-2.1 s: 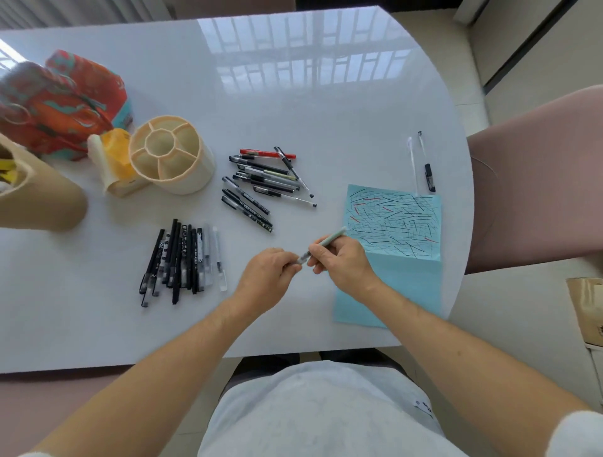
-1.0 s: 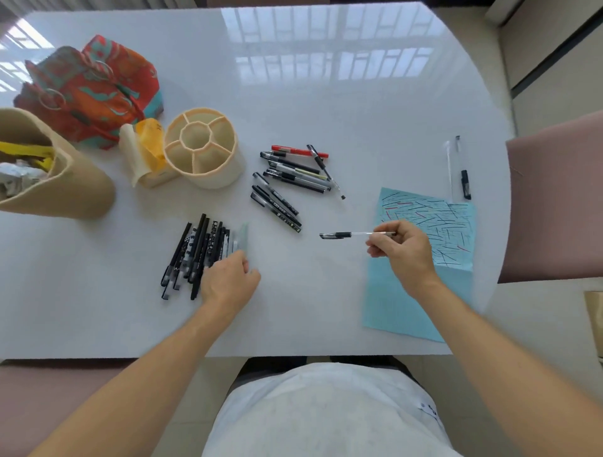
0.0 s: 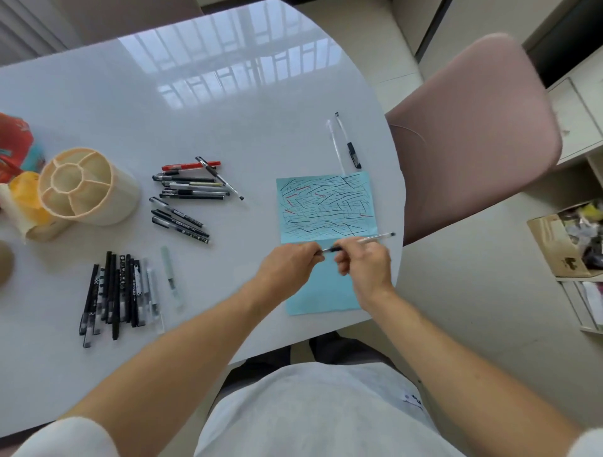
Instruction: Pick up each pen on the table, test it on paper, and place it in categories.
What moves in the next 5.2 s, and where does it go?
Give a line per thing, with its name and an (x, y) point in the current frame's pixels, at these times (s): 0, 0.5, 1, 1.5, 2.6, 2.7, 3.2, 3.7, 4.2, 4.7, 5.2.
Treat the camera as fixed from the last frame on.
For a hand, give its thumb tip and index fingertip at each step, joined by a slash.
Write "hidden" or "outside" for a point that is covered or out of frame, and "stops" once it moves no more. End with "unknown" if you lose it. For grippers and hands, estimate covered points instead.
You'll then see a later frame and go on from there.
clear pen with black cap: (358, 241) (345, 230) (342, 234) (326, 248) (330, 142) (328, 146) (326, 150) stops
clear pen with black grip: (220, 178) (220, 178) (220, 178) (220, 178) (220, 178) (220, 178) (215, 174) (262, 209) (335, 259) (334, 232) (317, 233)
left hand: (316, 252)/(310, 254) (295, 266)/(289, 268) (294, 264)/(292, 266) (297, 268)/(296, 267) (261, 269)/(262, 256) (251, 276)/(253, 263) (242, 287)/(246, 273) (234, 245)/(219, 222) (307, 269)/(306, 270) (287, 266)/(285, 262) (287, 271)/(283, 270)
right hand: (343, 242)/(338, 249) (335, 230)/(332, 229) (336, 236)/(334, 238) (318, 250)/(315, 250) (323, 141)/(333, 139) (322, 146)/(332, 138) (225, 190)/(237, 184) (288, 217)/(286, 212) (323, 258)/(317, 265) (322, 233)/(318, 233) (308, 236)/(305, 239)

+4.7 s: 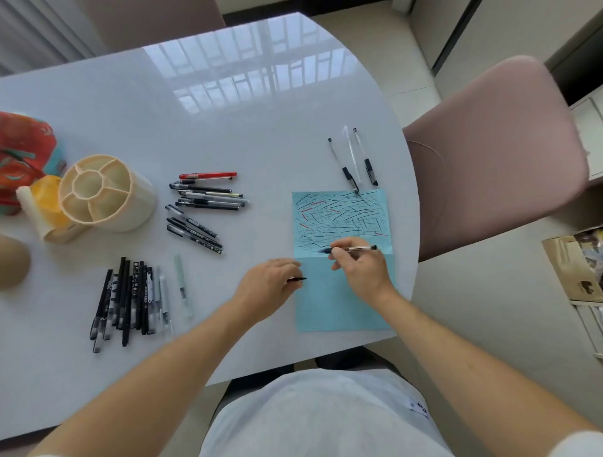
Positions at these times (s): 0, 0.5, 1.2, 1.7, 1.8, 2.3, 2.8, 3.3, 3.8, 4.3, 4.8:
clear pen with black grip: (349, 250) (331, 249) (340, 261) (337, 259) (331, 255) (202, 281) (172, 286) stops
black patterned pen with clear cap: (194, 240) (194, 240) (194, 240) (194, 240) (194, 240) (194, 240) (194, 239) (232, 254) (331, 271) (372, 239) (318, 249)
left hand: (299, 282)/(297, 278) (299, 287)/(295, 286) (311, 279)/(313, 277) (311, 277)/(311, 278) (309, 274)/(310, 271) (200, 308)/(197, 304) (179, 312)/(168, 322) (191, 274)/(181, 259) (300, 282)/(303, 282) (284, 273)/(282, 276) (301, 277)/(300, 277)
right hand: (336, 251)/(332, 250) (322, 252)/(319, 255) (330, 263)/(331, 263) (327, 261)/(326, 265) (323, 256)/(323, 259) (295, 252)/(293, 253) (217, 250)/(227, 246) (259, 258)/(261, 255) (322, 270)/(319, 272) (360, 237)/(355, 243) (309, 251)/(305, 250)

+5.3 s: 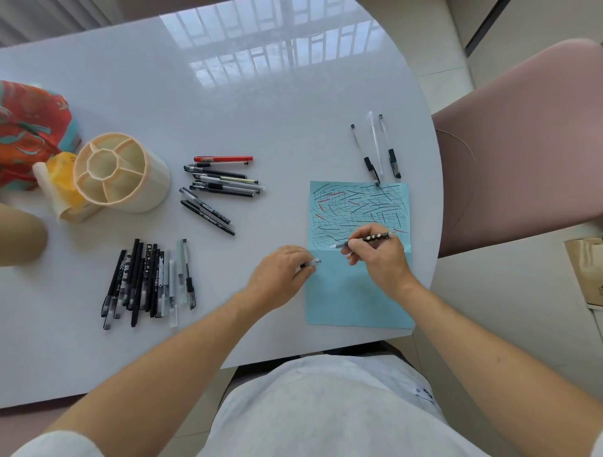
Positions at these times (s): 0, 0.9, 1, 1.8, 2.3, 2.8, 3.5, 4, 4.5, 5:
black patterned pen with clear cap: (362, 240) (327, 259) (312, 256) (189, 265) (187, 266) (187, 277) stops
slim solid black pen: (207, 218) (207, 218) (207, 218) (207, 218) (196, 212) (308, 263) (400, 242) (369, 246) (376, 250) (354, 254)
left hand: (312, 265)/(308, 268) (311, 281)/(299, 291) (299, 279)/(283, 292) (192, 285)/(177, 309) (186, 277)/(175, 296) (281, 273)/(284, 273) (303, 265)/(301, 263) (322, 276)/(320, 275) (324, 267)/(324, 261) (321, 263)/(318, 268)
right hand: (352, 244)/(352, 242) (318, 263)/(319, 266) (304, 262)/(305, 266) (195, 223)/(208, 220) (211, 223)/(215, 224) (324, 263)/(324, 261) (396, 239)/(391, 243) (364, 247)/(358, 245) (371, 249)/(368, 252) (346, 253)/(344, 256)

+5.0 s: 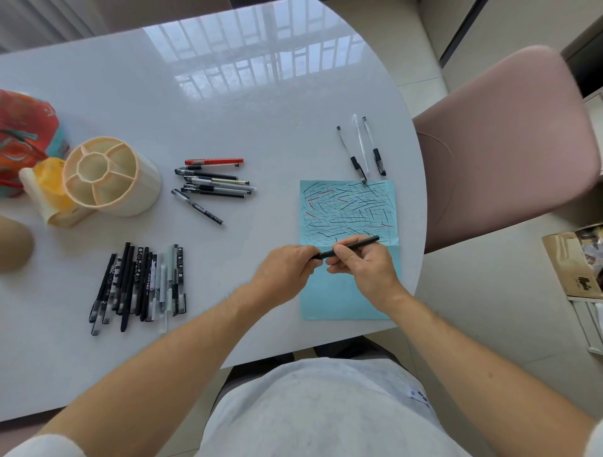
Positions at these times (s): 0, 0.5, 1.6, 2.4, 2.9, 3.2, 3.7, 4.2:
slim solid black pen: (345, 248) (250, 245) (188, 277) stops
black printed pen with grey grip: (197, 206) (197, 206) (273, 260) (393, 240) (361, 245) (379, 236) (348, 255) (294, 241)
left hand: (314, 257)/(311, 263) (244, 268)/(226, 289) (247, 263)/(244, 241) (322, 272)/(318, 269) (326, 279)/(321, 278) (327, 276)/(322, 276) (324, 265)/(320, 263) (281, 261)/(278, 262)
right hand: (337, 246)/(335, 250) (264, 236)/(268, 243) (296, 261)/(294, 257) (386, 240)/(379, 239) (354, 247)/(349, 246) (372, 238)/(368, 237) (346, 255)/(345, 256) (294, 245)/(297, 245)

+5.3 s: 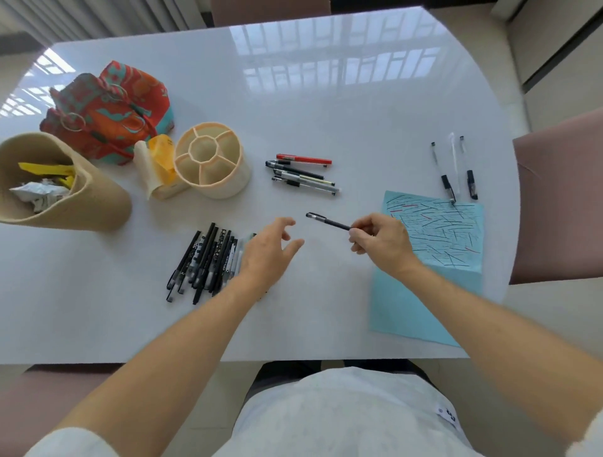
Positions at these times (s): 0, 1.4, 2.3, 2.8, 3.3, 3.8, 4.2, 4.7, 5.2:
black gel pen with clear cap: (337, 224) (458, 271) (442, 277) (385, 268) (295, 251) (276, 255) stops
white pen with black cap: (305, 185) (305, 185) (305, 185) (305, 185) (305, 185) (309, 196) (373, 246) (451, 299) (540, 278)
left hand: (300, 241)/(293, 225) (417, 289)/(407, 287) (399, 286)/(391, 285) (366, 278)/(354, 283) (292, 269)/(274, 286) (281, 276)/(255, 294) (335, 259)/(330, 234) (416, 302)/(405, 302) (421, 287)/(414, 284)
right hand: (354, 233)/(353, 232) (453, 270)/(446, 267) (444, 274)/(437, 275) (377, 268)/(371, 272) (328, 194)/(325, 194) (332, 203)/(333, 202) (393, 255)/(398, 250) (451, 294)/(440, 298) (531, 273)/(526, 272)

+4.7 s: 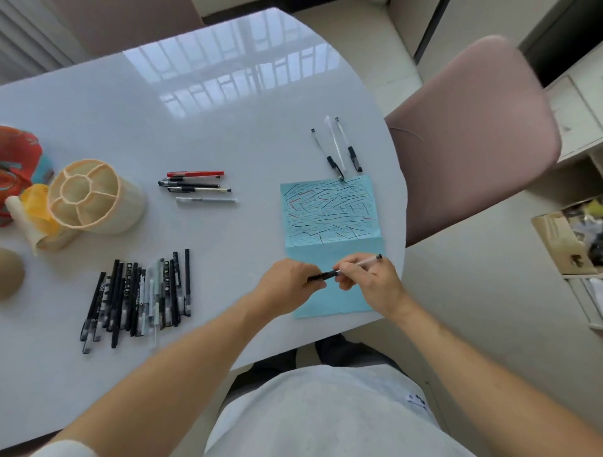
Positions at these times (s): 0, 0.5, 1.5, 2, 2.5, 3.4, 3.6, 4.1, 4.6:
white pen with black cap: (347, 269) (416, 228) (385, 242) (354, 247) (318, 235) (325, 168) (326, 155) stops
light grey pen: (206, 200) (206, 200) (206, 200) (206, 200) (206, 200) (206, 200) (206, 200) (214, 196) (331, 259)
left hand: (321, 280)/(314, 283) (326, 264)/(322, 263) (340, 264)/(337, 261) (319, 268)/(317, 270) (295, 256)/(290, 264) (235, 273)/(233, 259) (234, 276)/(235, 261) (222, 257)/(218, 247) (296, 271)/(300, 273)
right hand: (343, 264)/(336, 270) (411, 225)/(407, 225) (380, 239)/(374, 242) (345, 243)/(340, 248) (308, 235)/(305, 241) (303, 155)/(306, 144) (238, 190)/(239, 186) (240, 208)/(242, 207) (323, 257)/(318, 259)

